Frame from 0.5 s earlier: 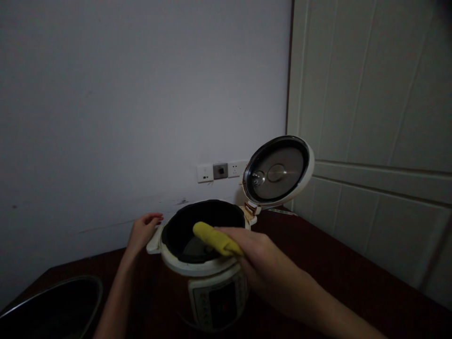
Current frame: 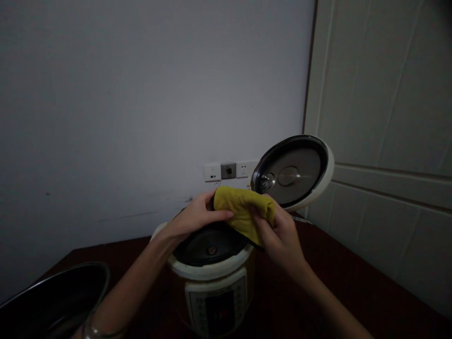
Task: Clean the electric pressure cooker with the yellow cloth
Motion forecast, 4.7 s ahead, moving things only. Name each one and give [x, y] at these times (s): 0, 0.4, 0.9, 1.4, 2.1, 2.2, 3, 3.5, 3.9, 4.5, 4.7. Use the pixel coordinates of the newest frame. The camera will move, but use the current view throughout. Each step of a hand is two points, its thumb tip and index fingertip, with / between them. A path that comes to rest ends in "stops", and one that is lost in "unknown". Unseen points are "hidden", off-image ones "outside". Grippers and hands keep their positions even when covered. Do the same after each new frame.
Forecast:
yellow cloth with black edging: [244, 211] [225, 181] [248, 203] [256, 214] [247, 196] [245, 191] [258, 214] [249, 202] [249, 198] [260, 219] [260, 222]
left hand: [236, 217]/[237, 198] [221, 178]/[221, 173] [251, 211]/[247, 213] [257, 218]/[249, 217] [250, 185]/[246, 190] [247, 182]/[242, 185] [259, 220]/[254, 220] [254, 195]/[248, 199] [251, 204]/[246, 199] [262, 224]/[257, 223] [262, 229]/[258, 228]
right hand: [253, 212]/[247, 215] [262, 246]/[251, 229] [249, 272]/[242, 245] [250, 275]/[240, 245] [257, 274]/[242, 245] [258, 274]/[241, 245] [252, 274]/[241, 245] [253, 274]/[241, 245] [255, 275]/[241, 245] [253, 275]/[242, 245] [257, 273]/[245, 247]

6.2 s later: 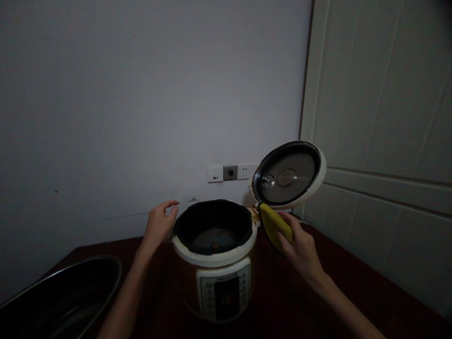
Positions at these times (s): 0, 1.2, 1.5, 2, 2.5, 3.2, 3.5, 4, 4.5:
yellow cloth with black edging: [274, 227] [257, 247] [236, 272] [200, 201] [181, 230] [209, 252] [232, 257] [262, 247] [264, 220]
left hand: [176, 206]/[179, 202] [171, 219]/[170, 230] stops
right hand: [279, 231]/[276, 215] [273, 270]/[249, 244] [231, 295]/[214, 275] [208, 221]/[185, 205] [177, 250]/[173, 242] [192, 288]/[188, 266] [233, 289]/[216, 275] [273, 260]/[252, 251] [280, 233]/[264, 213]

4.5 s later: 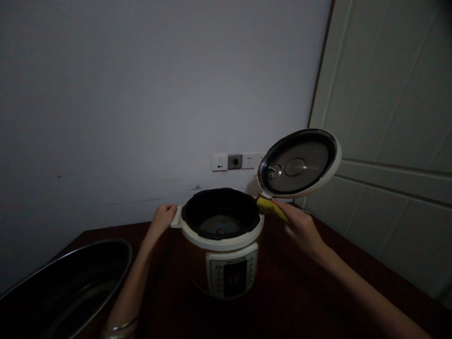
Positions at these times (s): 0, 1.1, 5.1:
yellow cloth with black edging: [272, 208] [251, 189] [187, 195]
left hand: [177, 206]/[178, 215] [233, 186]/[235, 167] [198, 193]/[192, 198]
right hand: [287, 221]/[272, 202] [256, 187]/[254, 182] unknown

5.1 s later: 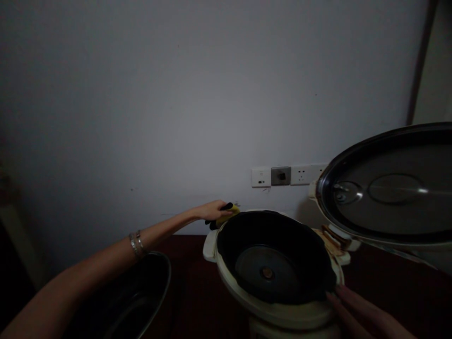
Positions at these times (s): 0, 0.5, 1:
yellow cloth with black edging: [225, 216] [218, 227] [199, 217]
left hand: [236, 215]/[230, 219] [224, 235]/[216, 239] [205, 215]/[206, 218]

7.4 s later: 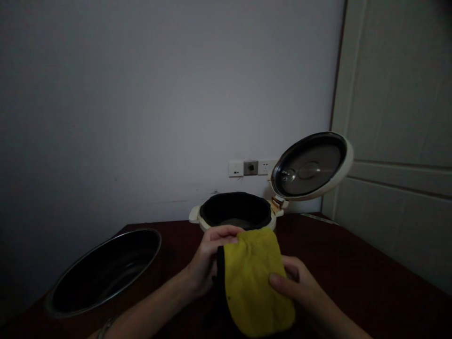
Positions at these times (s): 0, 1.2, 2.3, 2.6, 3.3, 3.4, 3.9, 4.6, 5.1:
yellow cloth with black edging: [254, 281] [294, 225] [261, 265] [245, 248] [246, 243] [247, 248] [247, 255] [243, 248] [247, 271]
left hand: [240, 243]/[245, 237] [195, 212]/[199, 210] [193, 208]/[199, 205] stops
right hand: [270, 272]/[254, 265] [301, 218]/[296, 214] [266, 290]/[248, 284] [240, 267]/[224, 259] [244, 266]/[228, 253] [243, 269]/[228, 256] [245, 279]/[228, 266] [240, 270]/[225, 258] [243, 299]/[229, 288]

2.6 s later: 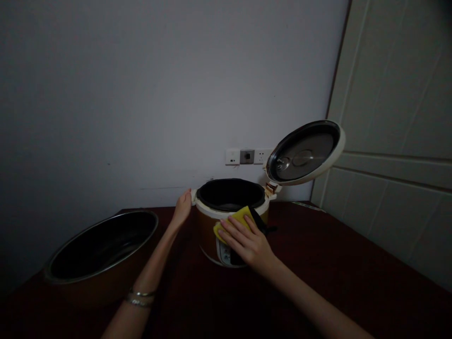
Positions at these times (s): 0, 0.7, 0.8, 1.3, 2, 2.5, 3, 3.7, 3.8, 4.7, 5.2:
yellow cloth with black edging: [239, 224] [240, 219] [241, 224] [240, 230] [238, 224] [240, 245] [238, 258] [251, 246] [254, 262] [260, 255] [264, 254]
left hand: [189, 192]/[194, 189] [190, 194]/[195, 189] [190, 193]/[194, 189] [190, 193]/[195, 190] [189, 193]/[194, 189] [188, 193]/[194, 189] [188, 193]/[194, 190] [188, 193]/[194, 190] [188, 193]/[194, 189] [189, 191]/[186, 182] [233, 232]/[242, 226]
right hand: [234, 241]/[219, 233] [238, 239]/[223, 228] [237, 241]/[223, 231] [238, 251]/[223, 240] [233, 242]/[220, 233] [236, 268]/[223, 259] [235, 282]/[222, 272] [255, 268]/[239, 262] [257, 283]/[243, 277] [275, 271]/[254, 263] [265, 262]/[255, 252]

